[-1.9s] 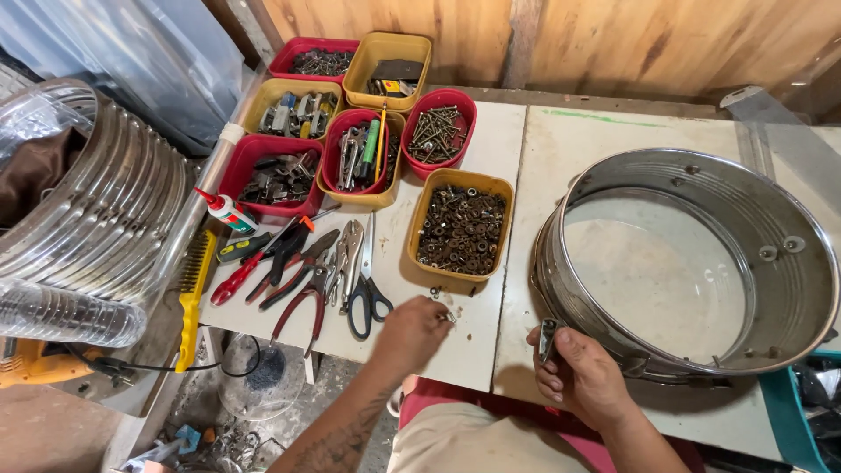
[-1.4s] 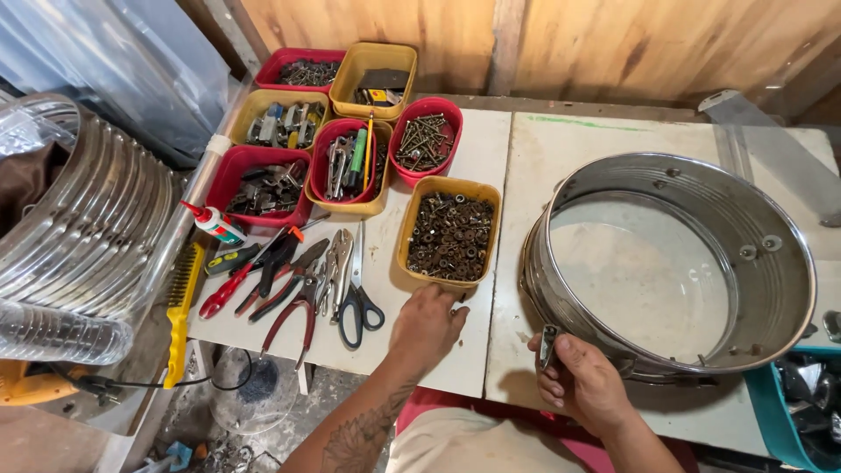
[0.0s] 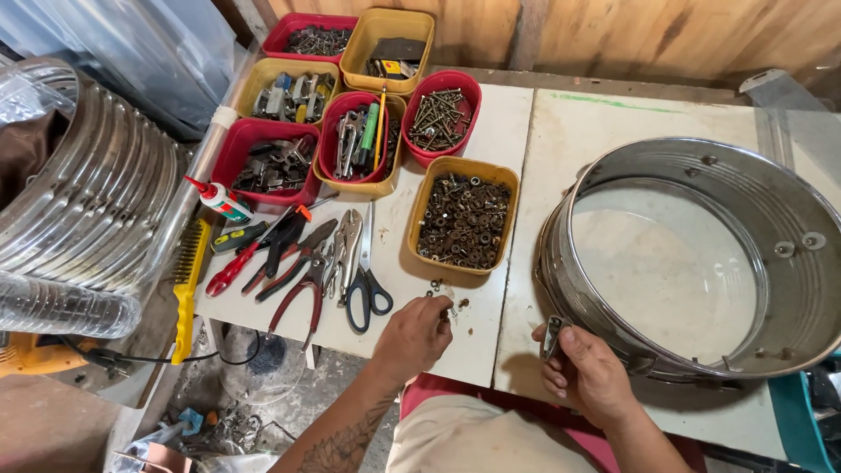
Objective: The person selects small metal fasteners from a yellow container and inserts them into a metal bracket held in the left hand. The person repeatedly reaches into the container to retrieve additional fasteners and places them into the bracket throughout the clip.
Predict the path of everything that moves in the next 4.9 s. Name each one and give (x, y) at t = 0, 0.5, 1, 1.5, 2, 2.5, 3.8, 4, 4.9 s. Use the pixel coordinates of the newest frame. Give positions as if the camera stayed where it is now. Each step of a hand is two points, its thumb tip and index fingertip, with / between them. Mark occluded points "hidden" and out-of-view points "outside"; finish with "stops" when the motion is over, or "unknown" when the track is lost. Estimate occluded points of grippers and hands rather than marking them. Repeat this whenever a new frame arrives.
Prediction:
metal drum lug bracket: (552, 336) (552, 337) (608, 326) (662, 292) (665, 291) (662, 292) (659, 294) stops
small silver screw: hidden hidden (445, 310) (445, 310) (445, 310) (445, 310) (445, 310) (445, 310) (535, 346)
left hand: (445, 326)/(448, 304) (442, 324)/(448, 303) (445, 327)/(446, 321) (434, 329)/(436, 319) (435, 328)/(438, 321) (469, 332)/(449, 322) (426, 308)/(421, 293) (434, 304)/(428, 292) (459, 301)/(460, 293)
right hand: (562, 330)/(537, 340) (565, 330)/(537, 341) (628, 333)/(582, 330) (682, 291)/(637, 287) (689, 288)/(641, 287) (685, 290)/(634, 289) (681, 292)/(632, 291) (681, 293)/(632, 290) (674, 297)/(626, 296)

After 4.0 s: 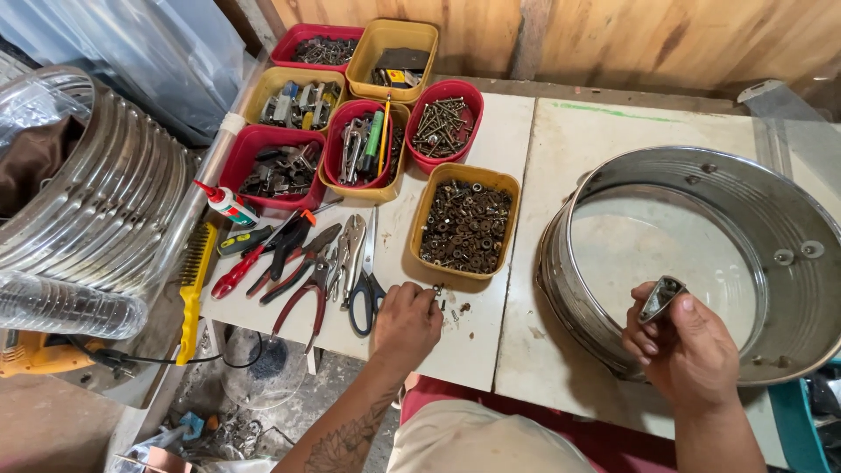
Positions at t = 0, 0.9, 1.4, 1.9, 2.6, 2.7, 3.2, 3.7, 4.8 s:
metal drum lug bracket: (660, 300) (654, 302) (615, 339) (596, 357) (581, 351) (581, 351) (581, 350) (578, 351) (573, 347)
small silver screw: (443, 305) (534, 343) (594, 368) (577, 377) (556, 363) (557, 363) (561, 367) (557, 372) (552, 367)
left hand: (437, 309)/(432, 297) (462, 305)/(463, 297) (571, 366)/(577, 353) (559, 369)/(565, 359) (541, 356)/(544, 351) (544, 354)/(544, 351) (537, 365)/(550, 362) (549, 373)/(543, 361) (535, 366)/(547, 360)
right hand: (681, 298)/(633, 295) (674, 302)/(627, 301) (634, 347)/(587, 334) (608, 371)/(572, 350) (587, 366)/(559, 341) (587, 368)/(561, 342) (589, 364)/(560, 342) (585, 364)/(556, 345) (579, 360)/(551, 342)

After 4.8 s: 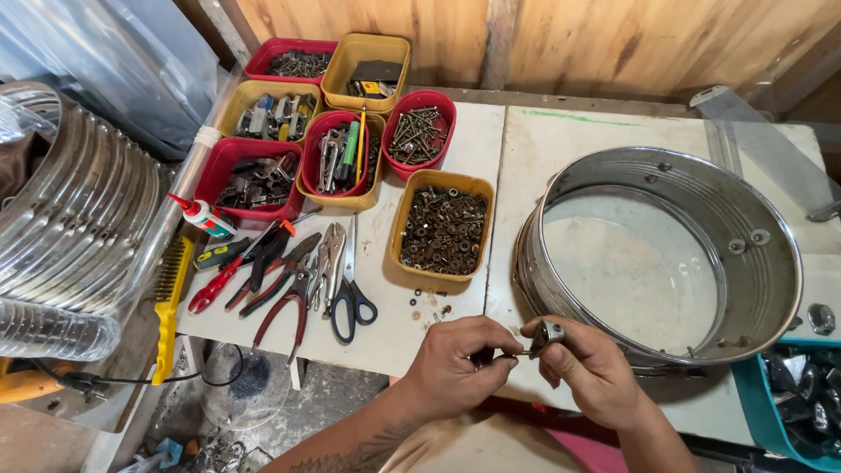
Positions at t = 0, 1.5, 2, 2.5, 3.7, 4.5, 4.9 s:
metal drum lug bracket: (545, 338) (539, 340) (541, 339) (534, 341) (502, 355) (492, 360) (494, 356)
small silver screw: (522, 352) (517, 353) (517, 354) (516, 354) (491, 368) hidden hidden
left hand: (510, 357)/(521, 350) (509, 353)/(506, 355) (505, 357)/(513, 350) (508, 350)/(504, 373) (483, 365)/(482, 377) (481, 365)/(479, 359) (475, 365)/(471, 376)
right hand: (551, 349)/(526, 334) (543, 350)/(519, 338) (546, 349)/(522, 335) (535, 352)/(516, 335) (507, 352)/(494, 361) (495, 353)/(498, 373) (495, 354)/(483, 363)

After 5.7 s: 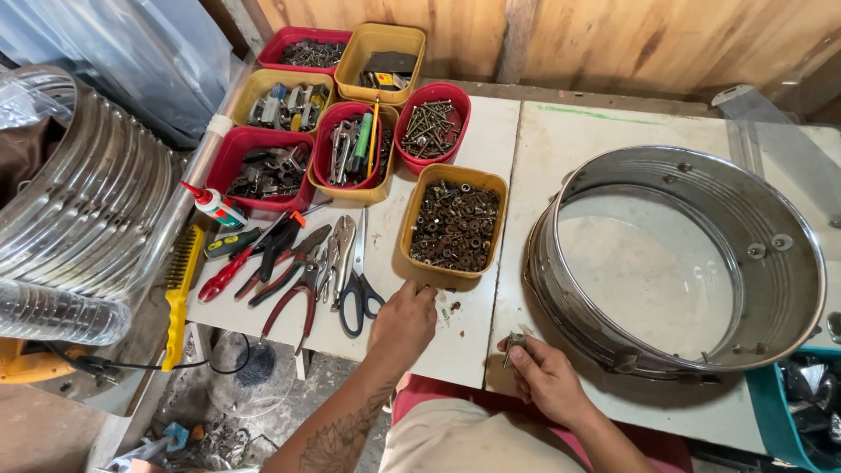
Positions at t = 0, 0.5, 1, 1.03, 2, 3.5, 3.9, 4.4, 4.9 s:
metal drum lug bracket: (513, 348) (515, 347) (522, 341) (521, 341) (619, 265) stops
left hand: (430, 305)/(434, 292) (440, 304)/(456, 297) (433, 315)/(470, 282) (435, 314)/(470, 283) (436, 221)/(436, 207) (434, 218)/(433, 196) (440, 221)/(435, 200) (425, 202)/(420, 192) (420, 187)/(421, 182)
right hand: (514, 349)/(500, 353) (516, 349)/(501, 351) (525, 343)/(509, 345) (524, 342)/(508, 345) (631, 265)/(602, 263) stops

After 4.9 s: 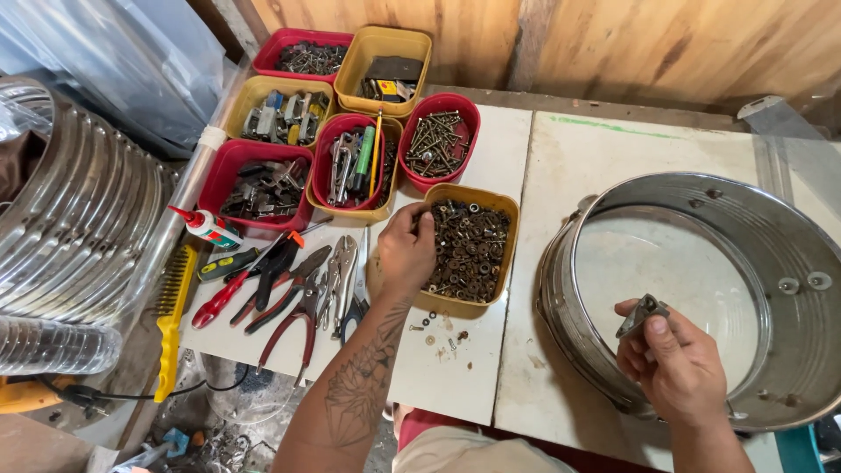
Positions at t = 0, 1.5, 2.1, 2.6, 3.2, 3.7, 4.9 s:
left hand: (428, 216)/(428, 209) (428, 233)/(443, 223) (439, 247)/(454, 213) (476, 255)/(451, 199) (428, 247)/(455, 213) (442, 253)/(469, 221) (448, 261)/(465, 263)

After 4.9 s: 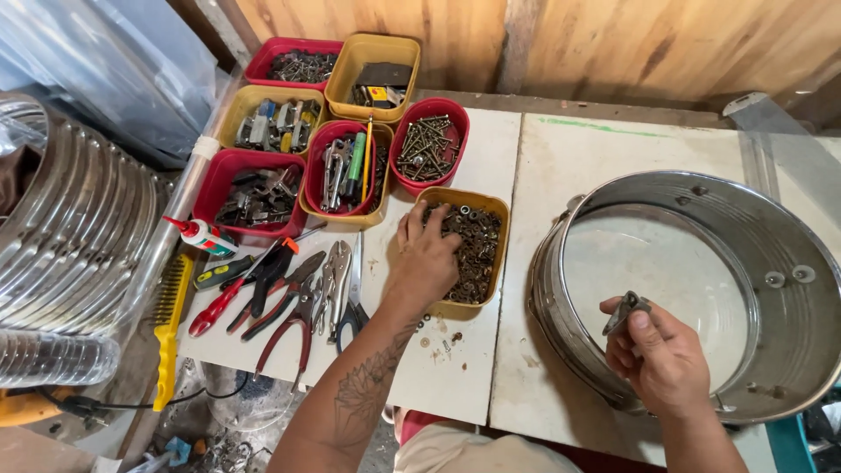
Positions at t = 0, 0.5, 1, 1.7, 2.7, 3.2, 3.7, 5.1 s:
left hand: (439, 263)/(456, 264) (470, 258)/(470, 254) (437, 268)/(469, 256) (469, 248)/(462, 248) (444, 261)/(473, 247) (453, 290)/(462, 222) (431, 230)/(433, 200) (454, 247)/(457, 225)

